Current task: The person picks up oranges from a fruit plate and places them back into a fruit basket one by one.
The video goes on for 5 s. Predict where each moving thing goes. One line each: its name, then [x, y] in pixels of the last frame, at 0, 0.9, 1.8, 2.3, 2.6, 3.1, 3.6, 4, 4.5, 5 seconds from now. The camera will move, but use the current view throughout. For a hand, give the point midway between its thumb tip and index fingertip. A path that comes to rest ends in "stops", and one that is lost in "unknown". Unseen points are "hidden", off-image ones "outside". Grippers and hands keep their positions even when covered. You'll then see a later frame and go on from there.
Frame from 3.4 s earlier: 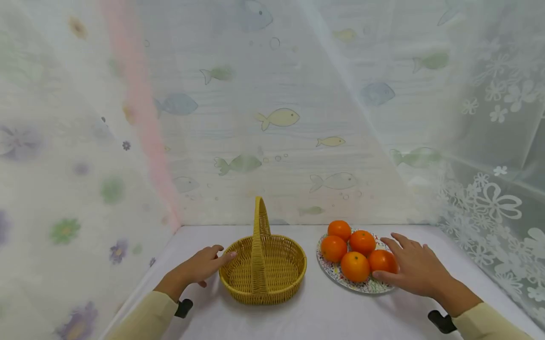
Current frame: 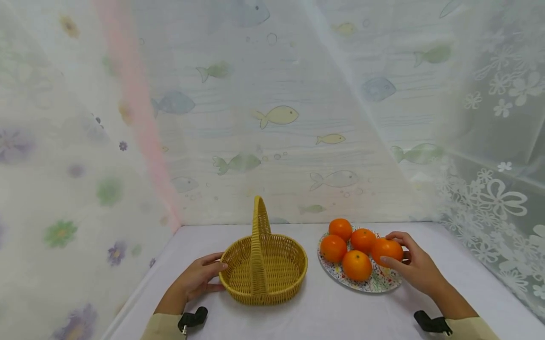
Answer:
orange: [387, 252] [359, 238] [320, 230] [305, 237] [298, 242] [287, 253] [281, 262] [277, 271] [275, 277] [275, 278]
right hand: [379, 244] [353, 235] [318, 228] [303, 235] [295, 240] [284, 251] [279, 262] [275, 271] [273, 276] [273, 277]

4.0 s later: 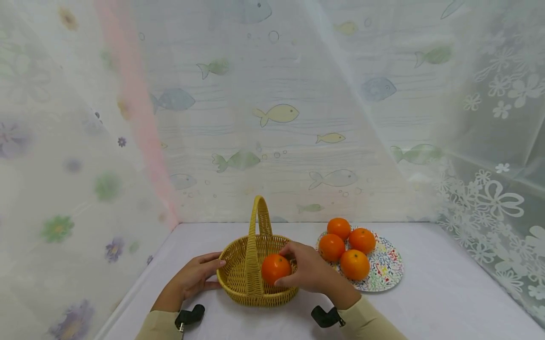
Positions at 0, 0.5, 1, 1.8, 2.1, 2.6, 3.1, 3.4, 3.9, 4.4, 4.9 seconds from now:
right hand: [274, 270] [271, 275] [271, 275] [271, 276] [271, 274] [276, 267] [286, 256] [292, 251] [304, 248] [312, 245] [318, 248]

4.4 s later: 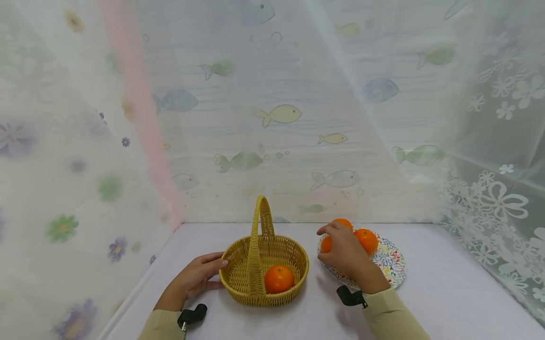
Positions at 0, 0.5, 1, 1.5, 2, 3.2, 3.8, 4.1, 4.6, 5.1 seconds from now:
orange: [333, 247] [333, 247] [333, 248] [334, 248] [336, 246] [327, 235] [312, 225] [304, 230] [297, 239] [294, 244]
right hand: [315, 245] [321, 248] [323, 251] [326, 249] [329, 246] [323, 235] [308, 223] [301, 227] [294, 238] [290, 242]

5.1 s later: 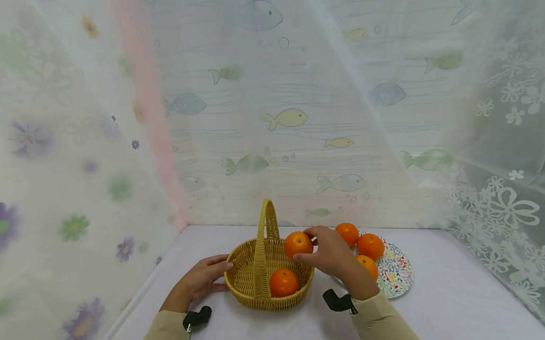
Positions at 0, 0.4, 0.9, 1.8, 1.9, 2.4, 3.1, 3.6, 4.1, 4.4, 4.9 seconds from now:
orange: [299, 246] [297, 250] [295, 254] [295, 261] [295, 262] [292, 271] stops
right hand: [295, 245] [293, 249] [291, 253] [291, 260] [291, 261] [289, 267] [288, 268] [290, 264] [296, 252] [300, 249] [312, 239]

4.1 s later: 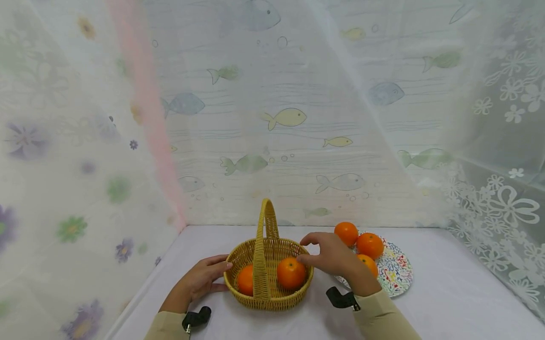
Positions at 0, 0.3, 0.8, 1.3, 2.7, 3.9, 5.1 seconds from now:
orange: [370, 246] [370, 246] [370, 246] [370, 246] [369, 245] [371, 239] [360, 225]
right hand: [296, 252] [299, 249] [312, 238] [327, 231] [361, 236] [367, 235] [354, 219]

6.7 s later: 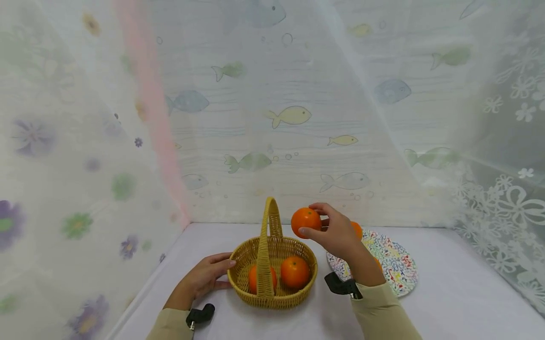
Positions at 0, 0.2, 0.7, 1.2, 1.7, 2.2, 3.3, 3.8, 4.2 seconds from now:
orange: [306, 223] [300, 226] [295, 234] [293, 241] [294, 242] [293, 246] [292, 252] stops
right hand: [301, 218] [296, 222] [289, 230] [289, 235] [290, 236] [288, 241] [287, 249] stops

